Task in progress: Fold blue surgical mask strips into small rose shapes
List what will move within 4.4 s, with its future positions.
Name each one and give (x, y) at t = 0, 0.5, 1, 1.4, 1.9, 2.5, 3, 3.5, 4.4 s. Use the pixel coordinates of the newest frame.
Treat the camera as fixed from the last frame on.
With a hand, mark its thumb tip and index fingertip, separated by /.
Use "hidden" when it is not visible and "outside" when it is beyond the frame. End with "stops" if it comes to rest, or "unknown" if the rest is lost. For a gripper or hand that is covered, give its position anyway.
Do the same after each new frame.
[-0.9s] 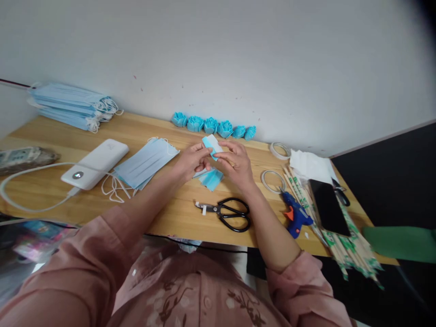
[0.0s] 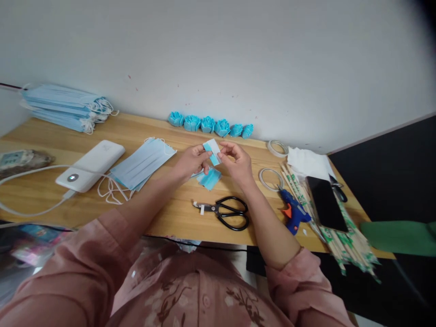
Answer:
left hand: (214, 153)/(214, 154) (207, 147)/(209, 149) (211, 150)/(213, 152) (213, 151)/(211, 155) (217, 153)/(213, 154) (211, 153)/(212, 147) (213, 159)/(214, 138) (217, 155)/(210, 160) (214, 155)/(211, 160)
right hand: (218, 153)/(219, 144) (218, 158)/(212, 148) (216, 156)/(214, 157) (217, 153)/(218, 156) (218, 153)/(219, 157) (220, 150)/(217, 148) (214, 159)/(213, 152) (216, 154)/(217, 149) (220, 153)/(222, 151)

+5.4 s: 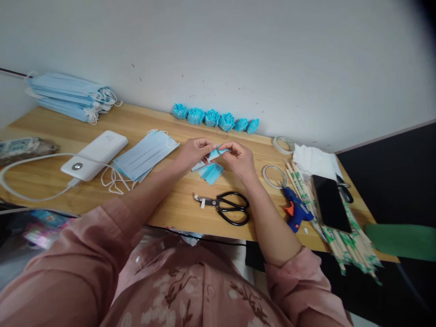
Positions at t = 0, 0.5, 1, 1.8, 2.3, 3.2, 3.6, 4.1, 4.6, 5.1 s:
small blue and white mask piece: (217, 153) (216, 151) (215, 152) (215, 149) (216, 150) (213, 152) (214, 150) (219, 151) (220, 141) (220, 140)
right hand: (224, 154)/(218, 150) (227, 140)/(220, 150) (221, 147)/(222, 156) (218, 152)/(217, 144) (223, 146)/(221, 146) (221, 150)/(215, 148) (224, 149)/(216, 146) (220, 149)/(223, 155) (230, 139)/(229, 140) (223, 146)/(223, 149)

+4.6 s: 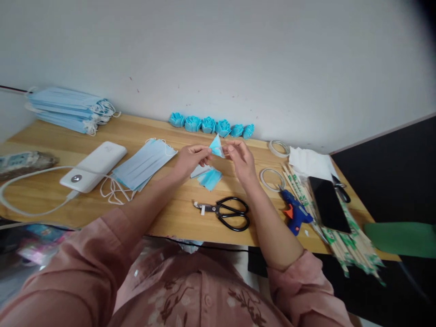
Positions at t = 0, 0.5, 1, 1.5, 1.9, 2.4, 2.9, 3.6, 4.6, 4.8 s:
right hand: (227, 146)/(225, 146) (220, 152)/(221, 155) (222, 152)/(224, 155) (222, 152)/(224, 156) (220, 153)/(219, 145) (219, 153)/(220, 157) (218, 153)/(221, 158) (216, 154)/(217, 157) (214, 154)/(219, 160) (215, 156)/(219, 161)

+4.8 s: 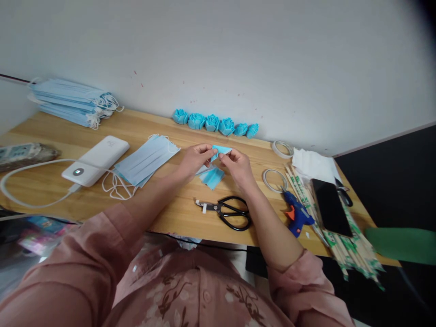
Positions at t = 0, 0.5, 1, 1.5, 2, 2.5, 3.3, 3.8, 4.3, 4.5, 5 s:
small blue and white mask piece: (220, 151) (220, 152) (219, 152) (219, 152) (218, 152) (221, 153) (219, 153) (222, 157) (210, 143) (210, 141) (208, 140)
left hand: (220, 150)/(212, 156) (215, 145)/(211, 153) (215, 148)/(212, 153) (216, 147)/(212, 153) (215, 147)/(211, 154) (222, 150)/(212, 157) (223, 154)/(212, 159) (224, 156)/(215, 162) (211, 143)/(207, 149) (211, 140)/(205, 147) (210, 137)/(203, 146)
right hand: (219, 155)/(223, 160) (219, 155)/(224, 161) (218, 155)/(224, 161) (218, 155)/(223, 161) (219, 156)/(223, 161) (219, 156)/(223, 161) (221, 156)/(227, 162) (226, 149)/(227, 155) (228, 146)/(226, 151) (227, 148)/(225, 151) (233, 199)/(221, 190)

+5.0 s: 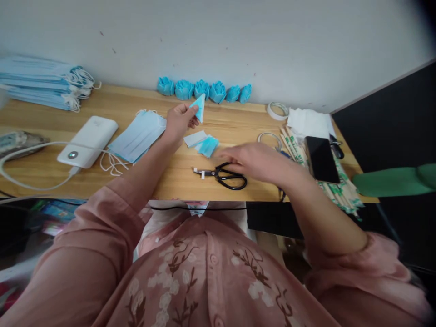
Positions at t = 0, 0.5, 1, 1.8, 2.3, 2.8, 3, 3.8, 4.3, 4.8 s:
small blue and white mask piece: (199, 107) (195, 105) (207, 111) (207, 113) (207, 114) (209, 114) (209, 113) (213, 115) (216, 113) (217, 113)
black-handled scissors: (221, 174) (245, 154) (238, 155) stops
left hand: (200, 103)/(194, 114) (198, 103)/(191, 113) (209, 110)/(204, 119) (208, 113)/(206, 119) (208, 112)/(206, 120) (209, 115)/(206, 121) (210, 115)/(207, 122) (212, 117)/(210, 124) stops
right hand: (229, 163)/(218, 156) (250, 169)/(247, 151) (222, 123)/(210, 109) (211, 122)/(209, 124) (214, 124)/(208, 121) (211, 122)/(210, 123) (211, 121)/(212, 123) (212, 120)/(213, 121) (216, 116)/(218, 119) (216, 117)/(217, 119)

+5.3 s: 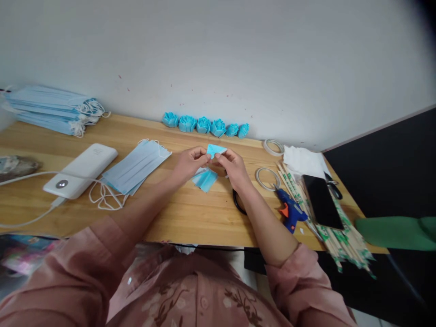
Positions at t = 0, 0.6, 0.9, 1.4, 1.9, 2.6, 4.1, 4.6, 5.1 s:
small blue and white mask piece: (215, 150) (213, 153) (212, 153) (210, 154) (210, 153) (212, 156) (211, 152) (210, 157) (211, 154)
right hand: (214, 154)/(215, 156) (212, 157)/(212, 159) (213, 156)/(214, 158) (216, 152)/(217, 158) (217, 152)/(219, 142) (219, 155)/(216, 153) (210, 156)/(213, 147) (214, 153)/(216, 158) (221, 148)/(217, 151)

